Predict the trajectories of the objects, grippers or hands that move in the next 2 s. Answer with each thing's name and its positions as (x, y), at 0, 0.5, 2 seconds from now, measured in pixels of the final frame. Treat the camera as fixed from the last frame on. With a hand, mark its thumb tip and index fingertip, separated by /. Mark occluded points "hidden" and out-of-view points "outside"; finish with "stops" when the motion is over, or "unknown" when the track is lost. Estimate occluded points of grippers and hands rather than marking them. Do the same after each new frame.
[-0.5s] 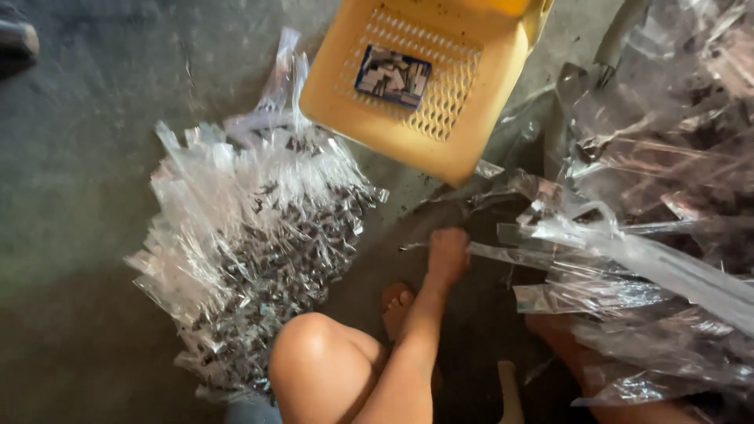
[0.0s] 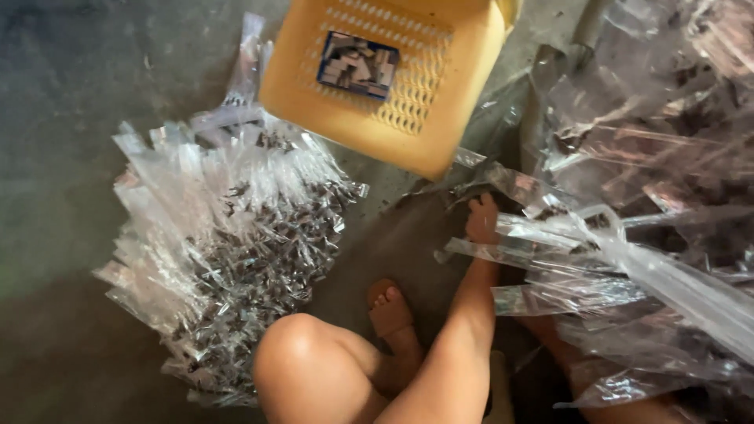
bundle of clear plastic strips: hidden (654, 317) (565, 328)
small clear plastic packet: (474, 192) (460, 207) (411, 239)
left hand: (509, 211)/(495, 199) (444, 201)/(448, 188) (404, 265)/(458, 243)

